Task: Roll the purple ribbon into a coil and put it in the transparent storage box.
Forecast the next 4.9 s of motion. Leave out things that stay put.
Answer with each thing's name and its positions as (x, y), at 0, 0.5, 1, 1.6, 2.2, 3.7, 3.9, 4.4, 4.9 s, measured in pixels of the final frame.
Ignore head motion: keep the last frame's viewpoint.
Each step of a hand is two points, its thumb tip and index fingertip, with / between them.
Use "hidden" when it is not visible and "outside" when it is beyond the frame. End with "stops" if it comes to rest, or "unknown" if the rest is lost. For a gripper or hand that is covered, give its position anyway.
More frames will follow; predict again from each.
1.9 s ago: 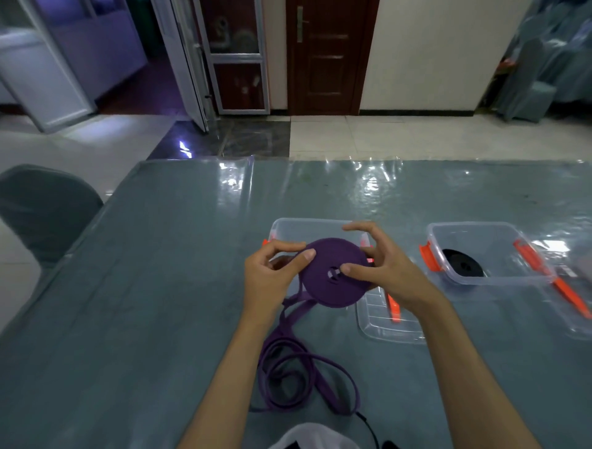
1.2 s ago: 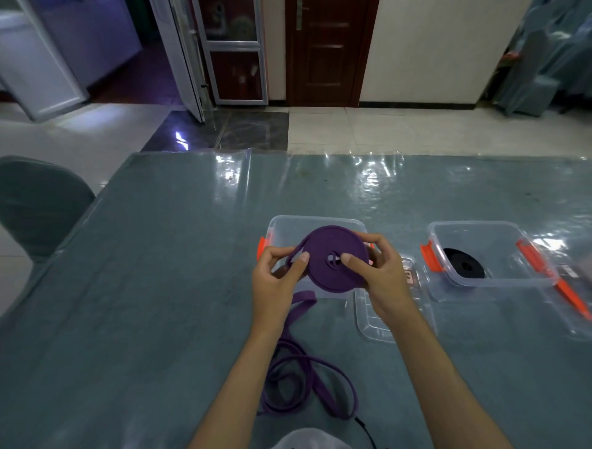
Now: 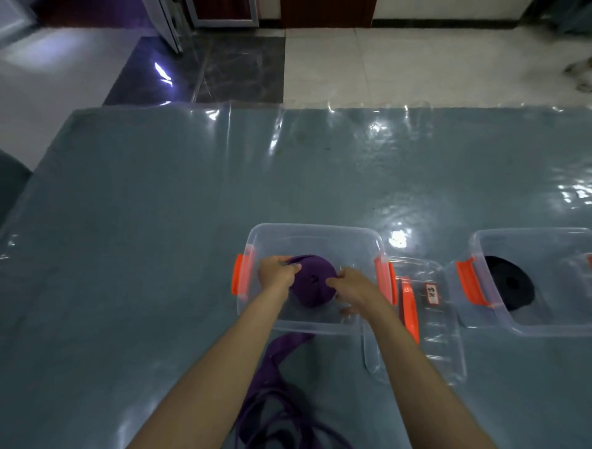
purple ribbon coil: (313, 280) (311, 281) (316, 319) stops
purple ribbon: (280, 403) (280, 403) (280, 403) (290, 426) outside outside outside outside outside
left hand: (300, 267)/(294, 260) (297, 269)/(295, 266) (272, 314)/(276, 314) (302, 380)/(295, 367) (323, 416)/(308, 398) (322, 425)/(313, 447) (325, 424)/(316, 439) (337, 443)/(330, 414) (341, 430)/(346, 434)
right hand: (328, 281)/(330, 283) (328, 280)/(326, 285) (348, 351)/(340, 347) (329, 400)/(326, 367) (325, 387)/(329, 389) (333, 448)/(357, 411) (340, 437)/(363, 406) (351, 422)/(369, 418) (366, 438)/(370, 380)

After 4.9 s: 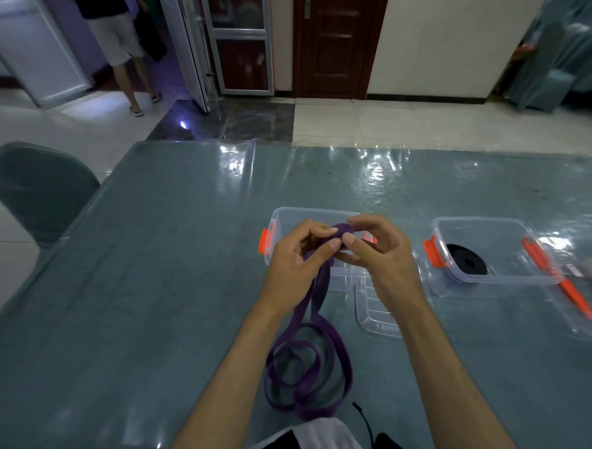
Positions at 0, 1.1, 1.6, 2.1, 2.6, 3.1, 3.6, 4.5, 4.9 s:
purple ribbon: (310, 338) (321, 337) (325, 330) (305, 289) (310, 268) (334, 216) (339, 211) (337, 210) (326, 199)
left hand: (335, 238)/(337, 229) (330, 220)/(334, 207) (333, 214)/(339, 198) (319, 194)/(312, 175) (323, 203)/(323, 177) (322, 205)/(318, 190) (327, 205)/(322, 179) (318, 205)/(316, 184) (312, 181)/(310, 160)
right hand: (346, 232)/(349, 221) (345, 232)/(354, 235) (347, 220)/(362, 220) (339, 198)/(352, 195) (347, 197)/(355, 186) (344, 199)/(355, 187) (347, 204)/(356, 195) (343, 200)/(360, 197) (335, 195)/(355, 189)

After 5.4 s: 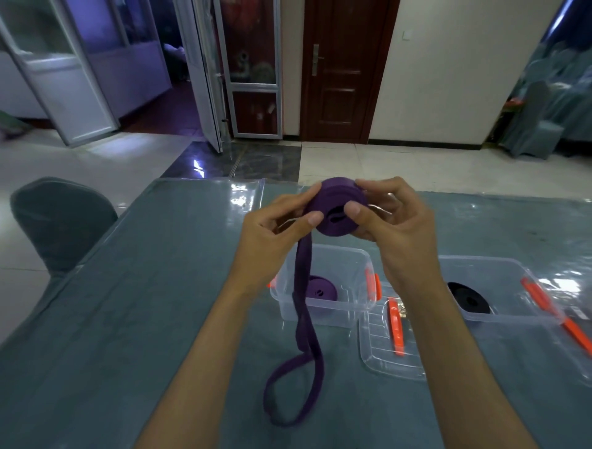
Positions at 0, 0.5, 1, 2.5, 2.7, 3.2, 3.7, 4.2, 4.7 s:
purple ribbon: (335, 209) (323, 231) (328, 227) (327, 237) (322, 245) (327, 251) (326, 260) stops
left hand: (317, 213)/(316, 183) (307, 212)/(306, 196) (305, 225)/(306, 201) (309, 230)/(304, 212) (307, 231)/(304, 210) (308, 246)/(306, 224) (306, 246)/(299, 226) (309, 258)/(305, 234) (308, 259)/(301, 237)
right hand: (348, 205)/(359, 183) (338, 224)/(351, 214) (342, 228)/(356, 214) (337, 231)/(354, 214) (334, 244)/(354, 242) (336, 244)/(349, 226) (339, 256)/(362, 250) (339, 258)/(355, 238) (339, 258)/(358, 243)

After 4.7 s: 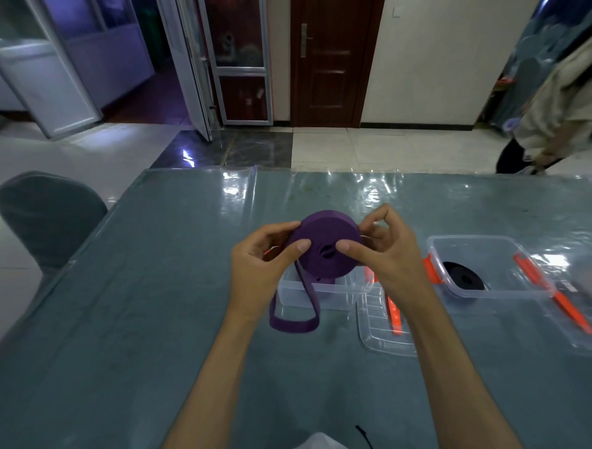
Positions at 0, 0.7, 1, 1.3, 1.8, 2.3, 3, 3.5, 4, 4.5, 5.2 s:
purple ribbon: (327, 245) (328, 247) (330, 248) (326, 251) (327, 247) (332, 256) (339, 260) (343, 258) (339, 252) (338, 237) (321, 268)
left hand: (307, 242)/(299, 220) (304, 237)/(299, 222) (308, 237)/(301, 222) (303, 237)/(297, 225) (304, 241)/(301, 218) (317, 240)/(310, 225) (315, 254)/(309, 240) (316, 254)/(306, 241) (314, 256)/(302, 241) (325, 238)/(314, 222) (309, 269)/(308, 257)
right hand: (338, 240)/(357, 225) (340, 242)/(357, 221) (343, 236)/(359, 221) (336, 247)/(352, 228) (337, 240)/(350, 221) (341, 254)/(361, 236) (349, 248)/(354, 225) (349, 254)/(359, 228) (346, 247)/(362, 235) (344, 235)/(357, 229) (328, 269)/(329, 264)

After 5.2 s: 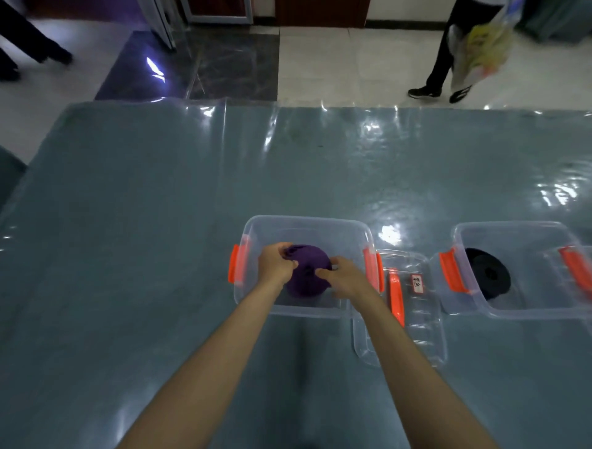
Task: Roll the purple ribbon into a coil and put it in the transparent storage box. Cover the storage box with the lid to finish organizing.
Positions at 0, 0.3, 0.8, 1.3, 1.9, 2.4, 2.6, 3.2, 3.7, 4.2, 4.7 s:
clear lid with orange handle: (398, 305) (398, 305) (398, 305) (398, 305) (399, 310) (418, 371) (425, 372) (332, 273) (304, 264) (308, 264) (310, 264)
left hand: (292, 266)/(292, 248) (287, 263)/(291, 252) (288, 269)/(289, 262) (279, 345)/(278, 301) (275, 346)/(277, 300) (269, 353)/(274, 304) (269, 353)/(274, 303) (258, 282)/(248, 255) (248, 284)/(236, 257) (249, 281)/(235, 261) (245, 303)/(249, 276)
right hand: (317, 270)/(319, 268) (314, 275)/(311, 264) (360, 279)/(355, 265) (399, 336)/(402, 320) (392, 323)/(405, 317) (411, 386)/(424, 387) (419, 392)/(432, 386) (346, 292)/(346, 269) (325, 275)/(314, 257) (367, 261)/(367, 267) (390, 291)/(390, 278)

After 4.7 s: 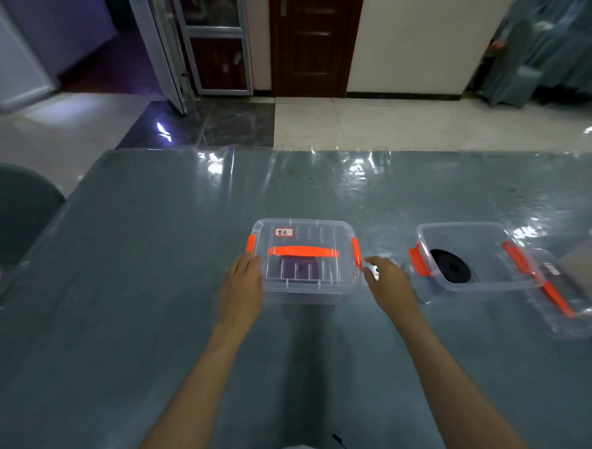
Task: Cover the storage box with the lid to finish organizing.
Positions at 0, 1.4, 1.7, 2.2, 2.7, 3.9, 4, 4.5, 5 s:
clear lid with orange handle: (551, 292) (551, 292) (549, 290) (558, 278) (486, 249) (478, 254) stops
left hand: (254, 278)/(257, 259) (469, 317)/(472, 275) (469, 322)/(467, 277) (470, 318)/(471, 276) (467, 265)/(450, 238) (489, 296)/(484, 278) (514, 313)/(511, 292) outside outside
right hand: (366, 269)/(366, 261) (569, 309)/(564, 294) (572, 302)/(567, 290) (570, 288)/(579, 288) (503, 262)/(491, 248) (561, 278)/(553, 269) (577, 293)/(570, 285) outside outside

